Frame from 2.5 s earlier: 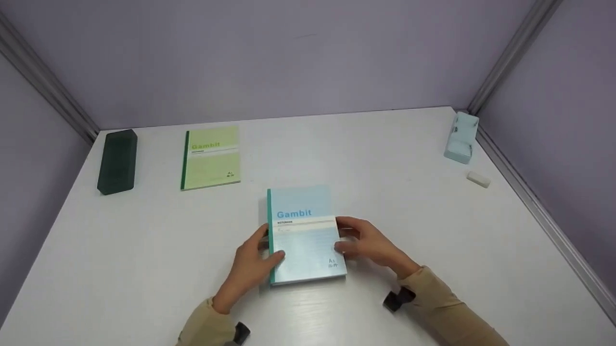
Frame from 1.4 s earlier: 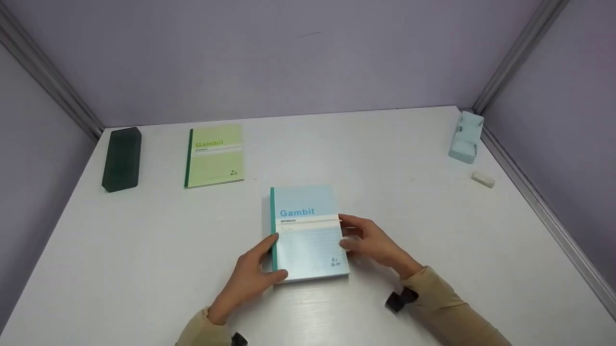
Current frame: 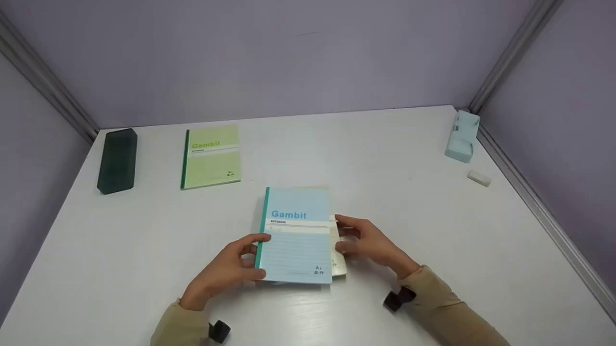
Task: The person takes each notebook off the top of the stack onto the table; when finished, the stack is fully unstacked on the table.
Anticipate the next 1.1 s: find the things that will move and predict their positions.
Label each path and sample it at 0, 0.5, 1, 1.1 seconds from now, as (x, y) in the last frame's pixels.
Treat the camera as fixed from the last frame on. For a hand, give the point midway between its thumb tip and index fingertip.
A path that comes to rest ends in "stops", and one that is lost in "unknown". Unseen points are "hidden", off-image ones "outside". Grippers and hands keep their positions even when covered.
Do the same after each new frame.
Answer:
blue Gambit notebook: (295, 234) (290, 219) (279, 169) (277, 164)
left hand: (272, 255) (264, 237) (256, 195) (255, 190)

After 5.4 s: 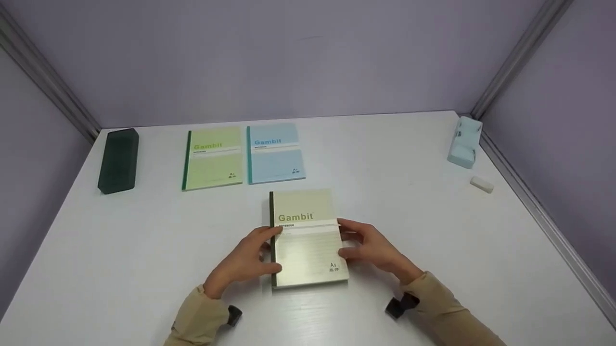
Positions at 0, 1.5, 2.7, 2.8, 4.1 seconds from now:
beige Gambit notebook: (307, 237) (310, 233) (314, 237) (315, 236) (336, 174)

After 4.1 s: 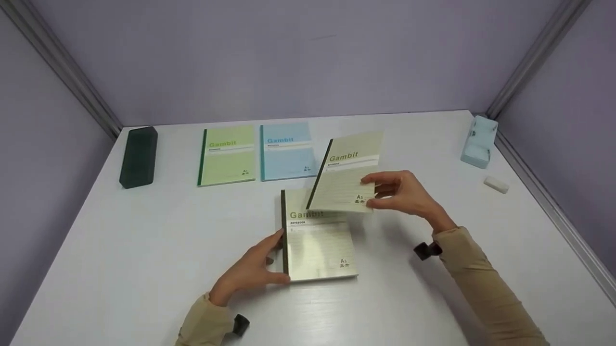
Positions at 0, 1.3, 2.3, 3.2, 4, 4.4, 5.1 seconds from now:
beige Gambit notebook: (346, 171) (354, 148) (346, 147) stops
right hand: (364, 193) (371, 157) (375, 159) (366, 184) (351, 238) stops

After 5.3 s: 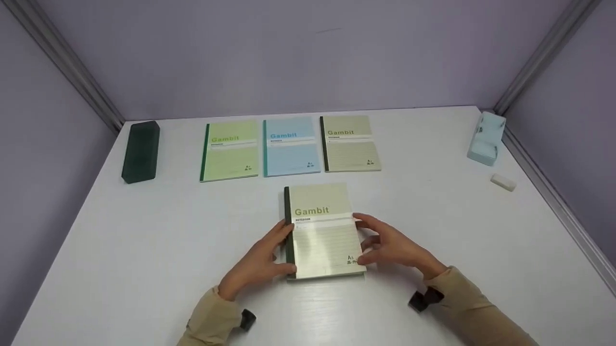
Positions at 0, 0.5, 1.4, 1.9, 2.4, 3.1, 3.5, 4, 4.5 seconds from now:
beige Gambit notebook: (322, 229) (325, 228) (327, 230) (329, 231) (328, 231) (334, 213) (347, 198) (375, 164) (402, 149)
right hand: (354, 235) (355, 238) (358, 257) (357, 257) (357, 252) (359, 234) (370, 220) (395, 188) (418, 169)

